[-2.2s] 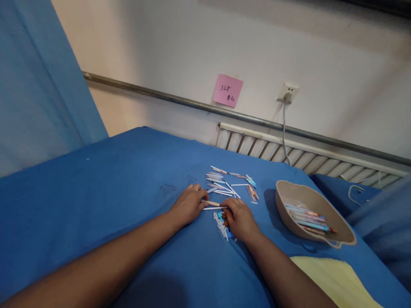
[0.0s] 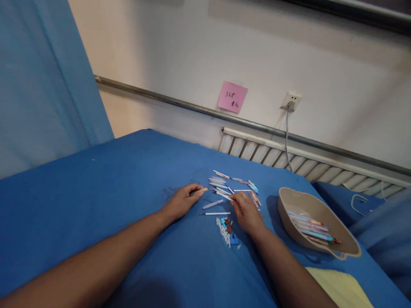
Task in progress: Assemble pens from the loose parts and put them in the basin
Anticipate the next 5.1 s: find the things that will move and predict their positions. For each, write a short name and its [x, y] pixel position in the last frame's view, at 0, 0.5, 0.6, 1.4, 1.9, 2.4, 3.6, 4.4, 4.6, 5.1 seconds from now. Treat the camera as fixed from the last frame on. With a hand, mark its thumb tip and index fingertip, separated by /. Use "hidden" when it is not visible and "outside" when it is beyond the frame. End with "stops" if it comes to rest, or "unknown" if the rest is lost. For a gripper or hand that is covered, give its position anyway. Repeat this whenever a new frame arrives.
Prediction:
pale pink pen barrel: [198, 192] [200, 194] [200, 194] [212, 212] [211, 209] [201, 199] [198, 190] [201, 196] stops
white pen refill: [223, 196] [223, 196] [223, 196] [220, 212] [221, 205] [231, 198] hidden hidden hidden hidden
white pen refill: [216, 214] [216, 214] [216, 214] [216, 214] [216, 214] [216, 214] [223, 202] stops
left hand: [206, 191]/[207, 195] [206, 194]/[208, 196] [206, 194]/[208, 196] [217, 215]/[221, 214] [215, 211]/[217, 215] [210, 195]/[207, 204] [205, 189]/[204, 193] [207, 197]/[210, 197] stops
right hand: [234, 202]/[228, 201] [234, 201]/[228, 200] [234, 201]/[228, 200] [215, 216]/[213, 198] [222, 205]/[220, 207] [242, 195]/[243, 199] [230, 209]/[225, 206] [233, 206]/[226, 205] stops

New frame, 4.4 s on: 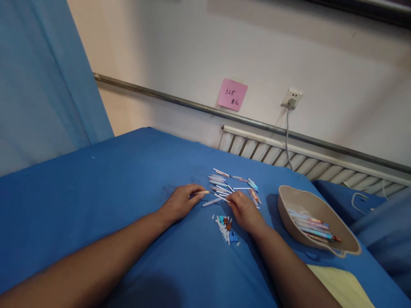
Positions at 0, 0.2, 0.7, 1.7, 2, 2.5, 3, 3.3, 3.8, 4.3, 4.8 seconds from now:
pale pink pen barrel: [200, 193] [199, 194] [200, 195] [215, 210] [220, 203] [208, 203] [219, 203] [222, 210] [214, 216] [214, 220] [215, 223]
white pen refill: [222, 198] [223, 198] [222, 198] [222, 209] hidden hidden hidden hidden hidden hidden hidden
blue pen upper section: [245, 212] [245, 212] [245, 212] [245, 212] [245, 211] [244, 211] [243, 205] [240, 211] [235, 218] [232, 224] [233, 225]
left hand: [206, 195]/[209, 194] [206, 195]/[209, 195] [205, 196]/[208, 195] [218, 214]/[218, 220] [219, 208]/[220, 213] [213, 197]/[217, 202] [220, 208]/[220, 211] [220, 214]/[221, 216] [221, 219]/[224, 221] [222, 223]/[225, 226] [225, 230]/[226, 228]
right hand: [232, 203]/[226, 202] [232, 203]/[226, 201] [232, 203]/[226, 201] [215, 211]/[214, 191] [241, 193]/[238, 184] [247, 214]/[240, 209] [245, 211]/[242, 205] [241, 215]/[237, 211] [238, 220]/[231, 216] [235, 225]/[227, 222] [231, 230]/[227, 226]

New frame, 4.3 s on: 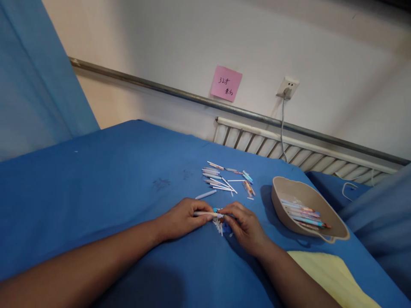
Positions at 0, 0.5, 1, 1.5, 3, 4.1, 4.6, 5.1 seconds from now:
pale pink pen barrel: [205, 214] [206, 217] [208, 211] [214, 212] [200, 204] [199, 200] [204, 199] [204, 198]
blue pen upper section: [223, 216] [224, 218] [228, 215] [229, 216] [211, 188] [210, 187] [213, 190] [213, 191]
left hand: [213, 217]/[217, 219] [215, 223]/[217, 221] [215, 215]/[214, 203] [214, 207]/[213, 213] [210, 197]/[207, 196] [206, 196]/[205, 200] [209, 200]/[207, 202] [209, 201]/[208, 203]
right hand: [227, 218]/[218, 215] [223, 223]/[218, 219] [226, 218]/[222, 216] [226, 218]/[222, 216] [231, 213]/[234, 216] [251, 197]/[250, 195] [252, 200]/[251, 199] [253, 199]/[253, 201]

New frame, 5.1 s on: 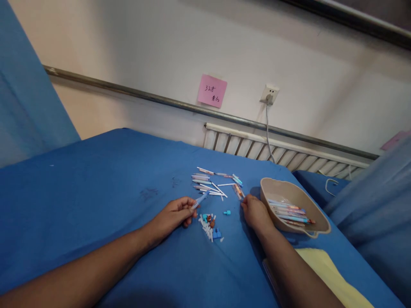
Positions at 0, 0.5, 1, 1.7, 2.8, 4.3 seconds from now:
pale pink pen barrel: [193, 207] [194, 207] [196, 214] [198, 220] [198, 211] [201, 220]
blue pen upper section: [202, 198] [202, 199] [208, 207] [214, 213] [207, 202] [215, 214]
small white pen plunger: [238, 202] [234, 203] [229, 204] [222, 208] hidden hidden
left hand: [198, 209]/[197, 211] [199, 210]/[197, 211] [201, 217]/[202, 219] [202, 225]/[209, 226] [202, 215]/[204, 214] [204, 224]/[210, 225]
right hand: [244, 203]/[244, 205] [244, 207]/[242, 205] [233, 201]/[232, 202] [224, 208]/[224, 210] [228, 213]/[227, 212] [224, 212]/[222, 210]

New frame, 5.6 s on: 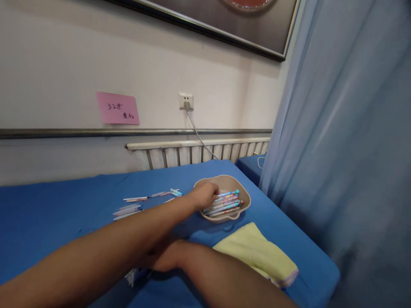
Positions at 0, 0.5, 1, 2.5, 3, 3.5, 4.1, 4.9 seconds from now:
pale pink pen barrel: [220, 196] [227, 205] [227, 221] stops
white pen refill: [136, 236] [136, 236] [136, 236] [136, 236] [136, 236] [132, 237] [127, 251] [125, 251]
blue pen upper section: [231, 193] [235, 203] [238, 215] stops
teal pen topper: [237, 192] [241, 201] [246, 211] stops
translucent gray pen barrel: [49, 283] [49, 283] [49, 283] [49, 283] [67, 270] [52, 272] [32, 260] [44, 261]
left hand: [217, 198]/[218, 197] [225, 205]/[223, 204] [204, 201]/[206, 198] [105, 250]/[112, 245] [108, 252]/[110, 242] [106, 253]/[111, 250] [93, 243]/[96, 243] [98, 245]/[102, 245]

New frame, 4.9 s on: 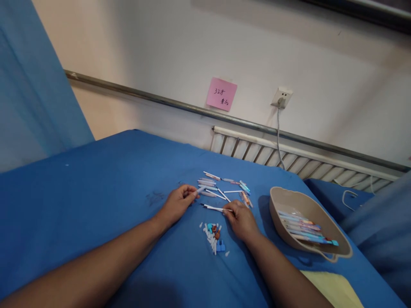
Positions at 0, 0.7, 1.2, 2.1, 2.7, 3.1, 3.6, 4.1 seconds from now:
translucent gray pen barrel: [198, 192] [200, 196] [200, 197] [207, 209] [210, 213] stops
white pen refill: [217, 195] [225, 200] [226, 199] [220, 210] [222, 210] [222, 209] hidden hidden
left hand: [200, 193]/[198, 193] [201, 197]/[202, 196] [202, 198]/[203, 197] [208, 212]/[210, 201] [210, 217]/[212, 219] stops
right hand: [226, 210]/[222, 212] [234, 200]/[231, 203] [234, 200]/[231, 203] [223, 210]/[217, 207] [223, 208]/[224, 210] [224, 206]/[225, 211] [221, 208]/[223, 215] [220, 209]/[224, 220]

